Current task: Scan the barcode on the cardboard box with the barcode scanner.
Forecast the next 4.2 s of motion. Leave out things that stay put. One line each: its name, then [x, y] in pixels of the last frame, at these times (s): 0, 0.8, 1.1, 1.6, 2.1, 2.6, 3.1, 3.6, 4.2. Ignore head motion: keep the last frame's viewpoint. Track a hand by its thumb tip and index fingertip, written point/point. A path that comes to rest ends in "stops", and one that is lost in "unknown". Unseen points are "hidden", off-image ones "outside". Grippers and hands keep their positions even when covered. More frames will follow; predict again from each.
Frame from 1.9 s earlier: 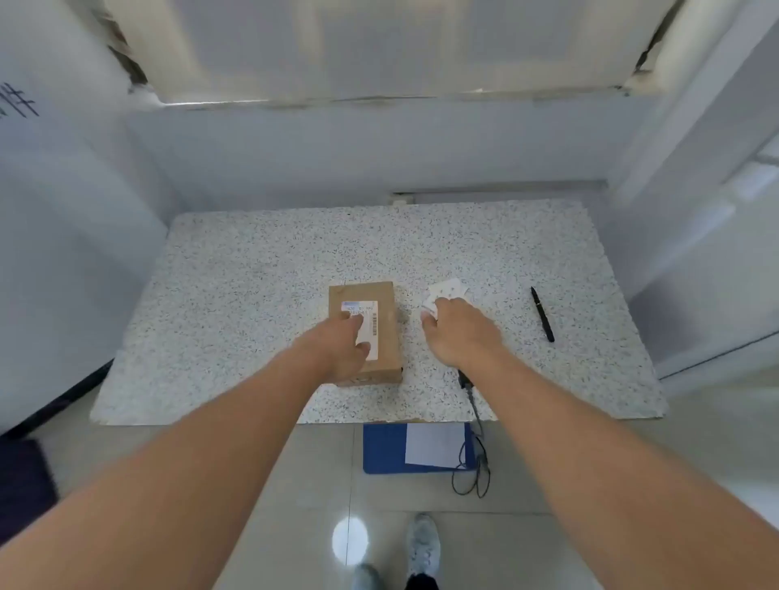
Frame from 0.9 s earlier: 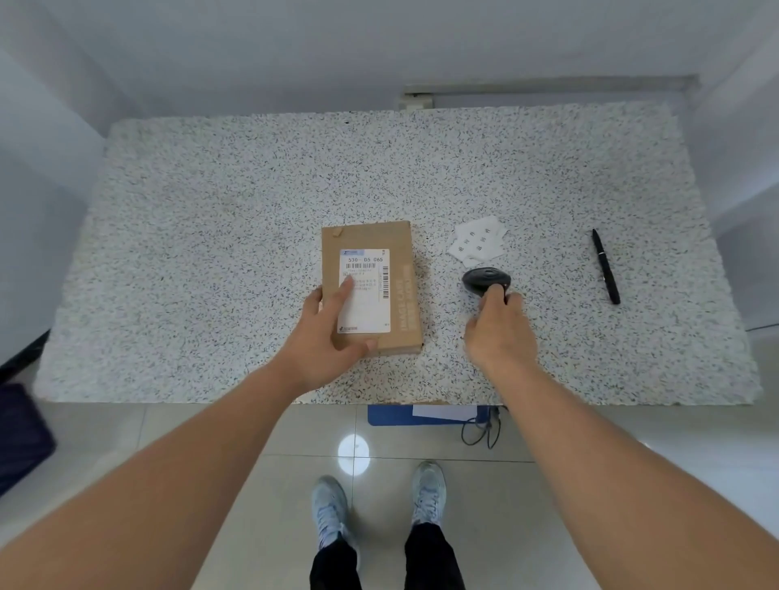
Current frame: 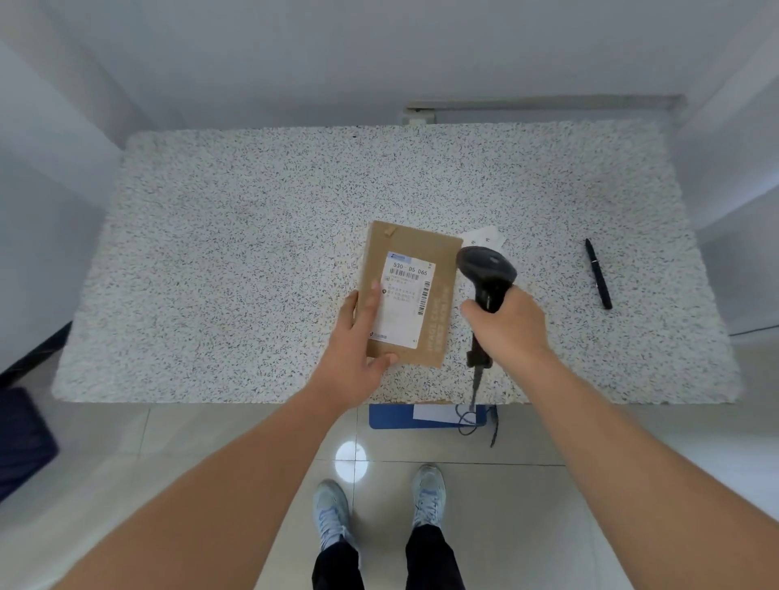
brown cardboard box: [409, 293] [404, 294] [401, 293] [400, 292] [399, 292] [399, 292] [397, 291] [390, 292] [389, 295]
black barcode scanner: [487, 296] [440, 327] [440, 325] [443, 325] [443, 326] [443, 330] [444, 327] [471, 308] [499, 301]
left hand: [393, 353]/[375, 278] [391, 357]/[366, 279] [392, 355]/[364, 276] [391, 353]/[363, 277] [392, 354]/[362, 277] [390, 352]/[363, 276] [389, 352]/[361, 277] [379, 350]/[352, 278] [422, 300]/[415, 272]
right hand: [466, 304]/[479, 314] [415, 336]/[438, 352] [416, 331]/[438, 348] [419, 331]/[446, 352] [418, 335]/[444, 354] [417, 339]/[443, 358] [419, 337]/[443, 355] [454, 315]/[469, 322] [485, 305]/[502, 308]

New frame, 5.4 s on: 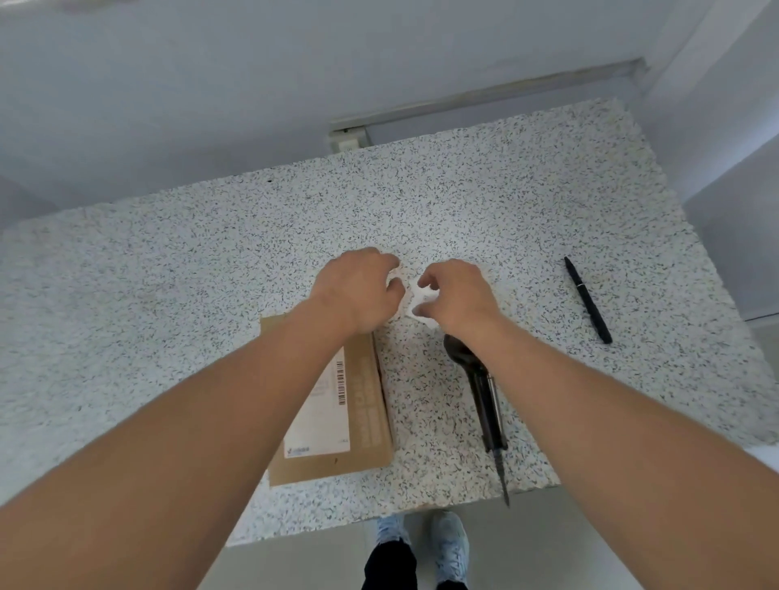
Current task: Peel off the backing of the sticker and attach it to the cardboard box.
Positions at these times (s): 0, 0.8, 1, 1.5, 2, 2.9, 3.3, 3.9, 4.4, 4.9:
small white printed sticker: [422, 296] [416, 262] [413, 240] [425, 181] hidden hidden hidden hidden hidden hidden
left hand: [399, 278]/[394, 261] [400, 257]/[402, 263] [396, 241]/[399, 248] [393, 180]/[400, 179] unknown
right hand: [415, 311]/[421, 283] [418, 265]/[425, 253] [413, 248]/[424, 233] [435, 178]/[469, 134] unknown

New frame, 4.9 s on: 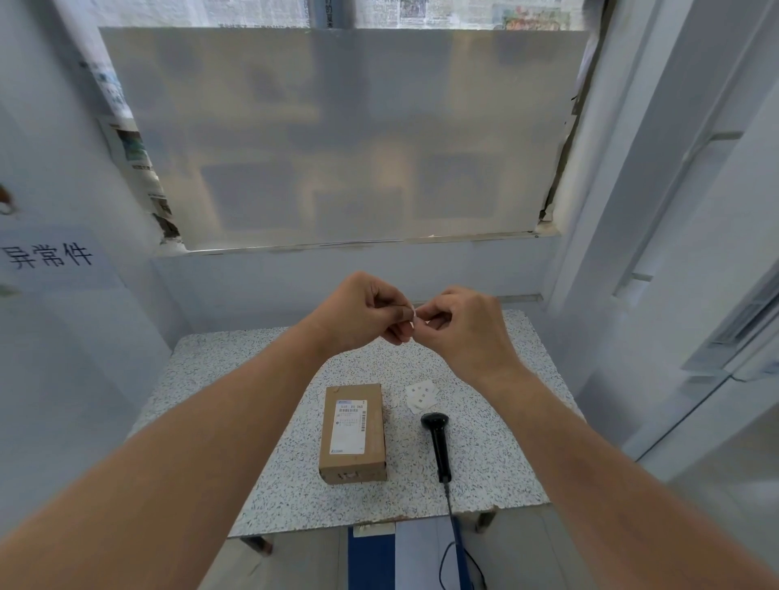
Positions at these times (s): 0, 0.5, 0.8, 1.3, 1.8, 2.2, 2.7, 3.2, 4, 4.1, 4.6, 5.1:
small white printed sticker: [413, 315] [409, 312] [409, 310] [412, 308] [417, 322] [410, 317] [381, 352] [352, 392] [364, 396] [366, 393] [360, 387] [360, 387]
white sticker backing paper: hidden hidden hidden hidden hidden hidden [363, 356] [329, 394] hidden hidden hidden hidden
left hand: [405, 311]/[412, 320] [402, 311]/[408, 318] [399, 310]/[407, 318] [406, 307]/[409, 314] [409, 320]/[414, 324] [399, 316]/[405, 326] [357, 346]/[351, 357] [312, 391]/[306, 401] [360, 390]/[358, 393] [365, 394]/[363, 394] [354, 387]/[357, 385] [349, 388]/[350, 387]
right hand: [412, 316]/[421, 315] [407, 316]/[418, 311] [410, 315]/[413, 301] [415, 310]/[416, 300] [421, 313]/[424, 320] [416, 313]/[420, 323] [398, 348]/[397, 357] [367, 392]/[370, 402] [370, 392]/[370, 401] [370, 390]/[370, 400] [368, 383]/[369, 390] [373, 389]/[371, 393]

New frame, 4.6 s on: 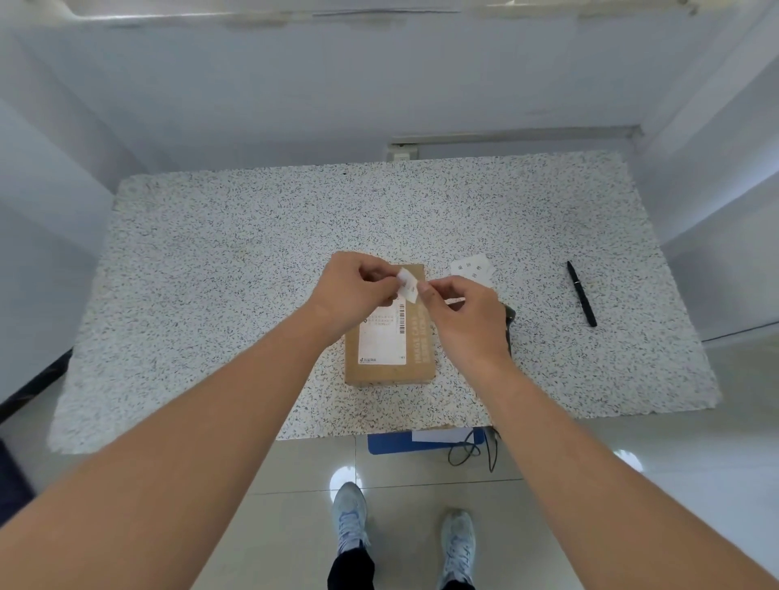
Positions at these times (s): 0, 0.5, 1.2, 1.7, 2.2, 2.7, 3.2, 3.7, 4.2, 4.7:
small white printed sticker: [408, 285] [404, 280] [393, 266] [393, 274] stops
left hand: [397, 283]/[402, 280] [387, 282]/[388, 280] [375, 256]/[373, 268] [377, 274]/[370, 273] [378, 272]/[371, 274] [376, 274]/[371, 276] [378, 269]/[362, 270] [364, 265]/[359, 256] [358, 275]/[348, 254] [371, 331]/[366, 295]
right hand: [422, 281]/[422, 290] [422, 282]/[421, 290] [411, 262]/[407, 268] [408, 275]/[406, 273] [409, 274]/[407, 273] [409, 273]/[411, 270] [393, 259]/[419, 269] [415, 259]/[423, 270] [416, 271]/[421, 271] [399, 321]/[407, 298]

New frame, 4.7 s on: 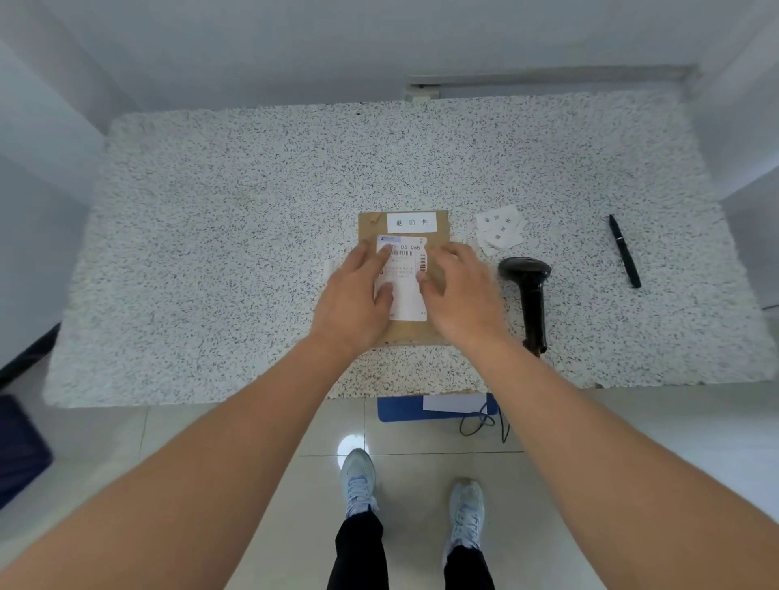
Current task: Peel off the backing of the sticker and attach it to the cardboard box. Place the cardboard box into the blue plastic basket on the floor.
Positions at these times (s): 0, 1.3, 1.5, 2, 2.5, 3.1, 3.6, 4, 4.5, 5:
brown cardboard box: [405, 277] [393, 205] [372, 122] hidden hidden hidden hidden hidden hidden hidden
small white printed sticker: [411, 223] [404, 110] outside hidden hidden hidden hidden hidden hidden hidden
left hand: [387, 283]/[383, 243] [362, 296]/[353, 217] [332, 264]/[305, 136] unknown
right hand: [419, 272]/[429, 247] [395, 289]/[427, 229] [365, 256]/[415, 154] unknown

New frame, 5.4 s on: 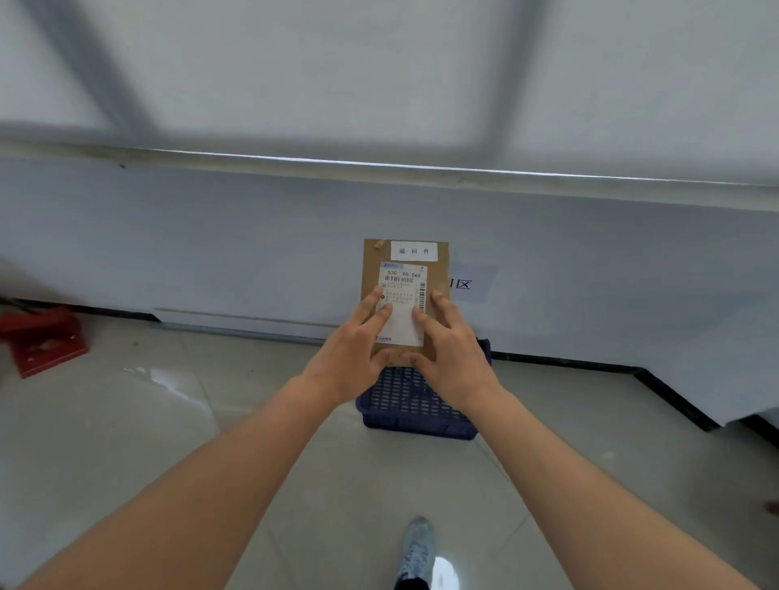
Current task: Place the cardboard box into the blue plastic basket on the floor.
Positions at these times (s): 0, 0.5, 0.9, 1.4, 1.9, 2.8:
brown cardboard box: [405, 302] [396, 292] [389, 312] [402, 351] [401, 371] [401, 376]
small white printed sticker: [414, 252] [404, 255] [398, 284] [408, 329] [406, 353] [405, 358]
left hand: [394, 351]/[384, 300] [380, 326]/[381, 290] [374, 340]/[378, 309] [392, 373]/[395, 348] [394, 390]/[396, 369] [390, 395]/[395, 375]
right hand: [410, 357]/[421, 306] [397, 334]/[407, 297] [387, 347]/[396, 319] [402, 378]/[407, 354] [408, 392]/[406, 375] [409, 399]/[404, 378]

